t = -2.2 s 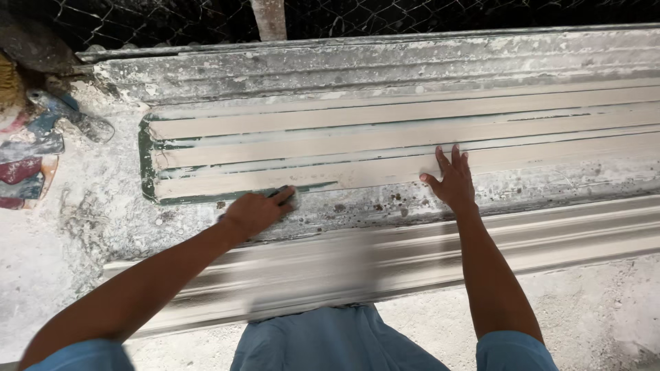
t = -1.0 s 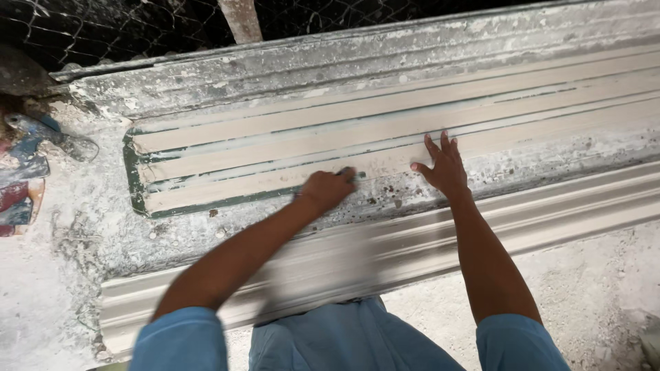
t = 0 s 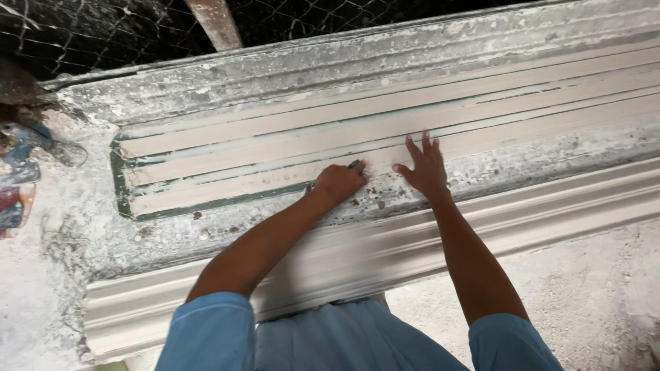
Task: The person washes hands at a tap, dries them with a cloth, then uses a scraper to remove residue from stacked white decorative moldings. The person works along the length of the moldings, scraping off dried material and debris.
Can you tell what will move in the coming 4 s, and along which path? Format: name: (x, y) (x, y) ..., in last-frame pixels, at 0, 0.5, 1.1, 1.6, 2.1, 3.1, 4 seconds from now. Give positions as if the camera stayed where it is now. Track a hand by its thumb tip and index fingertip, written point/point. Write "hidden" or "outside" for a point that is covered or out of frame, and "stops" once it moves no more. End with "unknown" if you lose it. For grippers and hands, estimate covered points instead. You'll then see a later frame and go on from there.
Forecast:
small dark-handled scraper: (352, 167) (286, 187) (264, 209) (381, 178) (400, 177) (359, 177) (403, 167)
left hand: (344, 186)/(353, 182) (277, 200)/(307, 192) (272, 211)/(275, 201) (369, 195)/(370, 184) (386, 190)/(396, 172) (341, 193)/(374, 187) (391, 185)/(407, 182)
right hand: (390, 167)/(407, 135) (429, 163)/(439, 136) (446, 163)/(448, 139) (450, 159)/(450, 140) (451, 161)/(447, 142) (467, 169)/(490, 132) (468, 174)/(494, 135)

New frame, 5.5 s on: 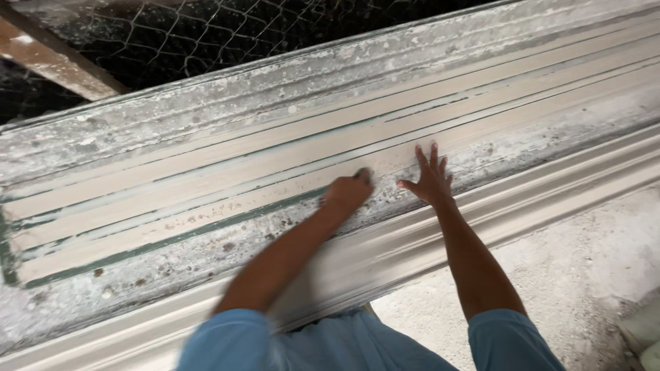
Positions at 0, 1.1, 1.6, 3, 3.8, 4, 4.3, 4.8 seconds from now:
small dark-handled scraper: (361, 176) (373, 182) (374, 177) (342, 184) (396, 158) (340, 184) (403, 155) (417, 149)
left hand: (353, 192)/(359, 182) (372, 194)/(372, 188) (367, 193)/(379, 170) (339, 196)/(368, 189) (388, 176)/(408, 169) (346, 198)/(359, 181) (392, 173)/(414, 167) (405, 167)/(423, 164)
right hand: (394, 185)/(417, 142) (411, 181)/(431, 142) (461, 161)/(479, 122) (458, 166)/(486, 120) (458, 163)/(485, 118) (456, 163)/(484, 117) (455, 163)/(482, 118) (449, 166)/(473, 124)

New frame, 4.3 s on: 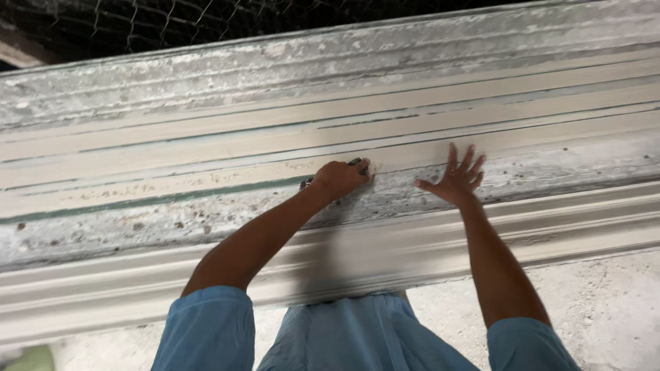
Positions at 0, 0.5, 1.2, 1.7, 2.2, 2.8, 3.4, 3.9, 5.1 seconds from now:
small dark-handled scraper: (356, 165) (374, 161) (290, 182) (318, 178) (367, 171) (376, 170) (404, 172) (308, 202) (437, 171)
left hand: (341, 181)/(365, 179) (357, 177)/(378, 178) (293, 193)/(320, 189) (315, 192)/(343, 188) (358, 185)/(377, 180) (374, 186)/(392, 178) (389, 191)/(404, 180) (316, 203)/(315, 195) (424, 180)/(426, 166)
right hand: (411, 182)/(454, 139) (405, 185)/(443, 143) (464, 174)/(492, 132) (465, 178)/(496, 133) (468, 179)/(502, 133) (469, 183)/(503, 136) (469, 183)/(503, 136) (471, 178)/(506, 133) (468, 180)/(500, 138)

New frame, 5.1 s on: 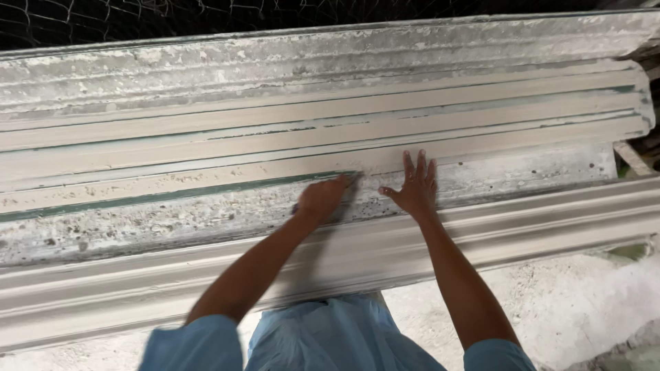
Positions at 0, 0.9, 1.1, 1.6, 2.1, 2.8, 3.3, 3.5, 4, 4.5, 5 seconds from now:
small dark-handled scraper: (348, 180) (320, 183) (302, 185) (308, 183) (328, 183) (336, 178) (384, 168) (375, 168) (381, 167) (418, 166) (434, 167)
left hand: (334, 189)/(338, 176) (308, 199)/(333, 186) (298, 197)/(325, 188) (308, 195)/(330, 188) (324, 194)/(351, 189) (329, 191)/(358, 186) (369, 181)/(391, 179) (365, 180)/(389, 178) (372, 178)/(397, 177) (403, 179)/(417, 173) (428, 174)/(423, 172)
right hand: (377, 190)/(406, 149) (454, 182)/(481, 145) (455, 183)/(481, 147) (457, 185)/(482, 150) (456, 186)/(481, 151) (455, 186)/(480, 150) (454, 183)/(480, 147) (454, 183)/(479, 147) (453, 180)/(479, 144) (455, 176)/(482, 139) (469, 176)/(487, 143)

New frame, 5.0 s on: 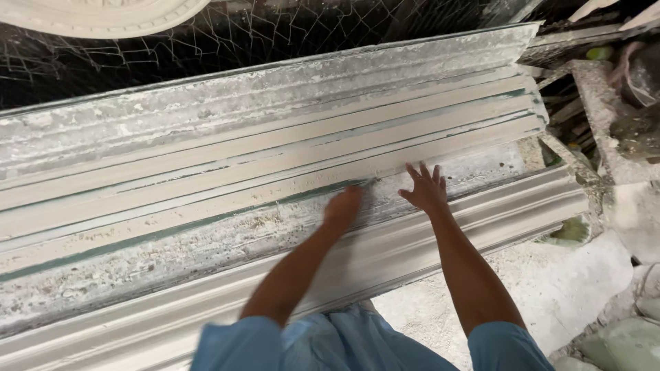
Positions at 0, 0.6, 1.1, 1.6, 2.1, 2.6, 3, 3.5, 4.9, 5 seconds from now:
small dark-handled scraper: (360, 187) (324, 192) (331, 192) (317, 199) (315, 201) (357, 192) (363, 189) (365, 185) (417, 169) (404, 173)
left hand: (355, 194)/(350, 192) (309, 209)/(333, 197) (323, 204)/(346, 197) (327, 207)/(345, 200) (320, 213)/(338, 207) (344, 209)/(357, 202) (349, 207)/(364, 199) (353, 202)/(369, 192) (407, 186)/(413, 175) (395, 190)/(402, 181)
right hand: (393, 191)/(406, 158) (435, 178)/(444, 155) (431, 181)/(452, 141) stops

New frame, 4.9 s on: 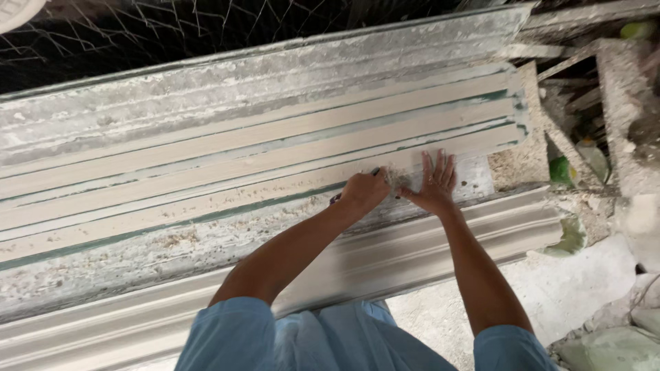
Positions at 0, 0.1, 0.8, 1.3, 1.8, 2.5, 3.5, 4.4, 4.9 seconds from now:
small dark-handled scraper: (375, 173) (359, 178) (290, 218) (353, 188) (370, 178) (320, 189) (338, 185) (351, 192) (370, 181)
left hand: (362, 193)/(371, 179) (347, 197)/(357, 186) (291, 225)/(297, 215) (354, 195)/(353, 188) (368, 187)/(364, 184) (309, 203)/(336, 192) (336, 195)/(361, 190) (348, 203)/(374, 196) (366, 196)/(386, 191)
right hand: (391, 191)/(424, 145) (391, 190)/(424, 144) (389, 190)/(422, 145) (386, 189)/(418, 143) (462, 168)/(485, 135) (496, 141)/(525, 115) (512, 122)/(505, 123) (519, 100)/(501, 109) (513, 119)/(523, 107)

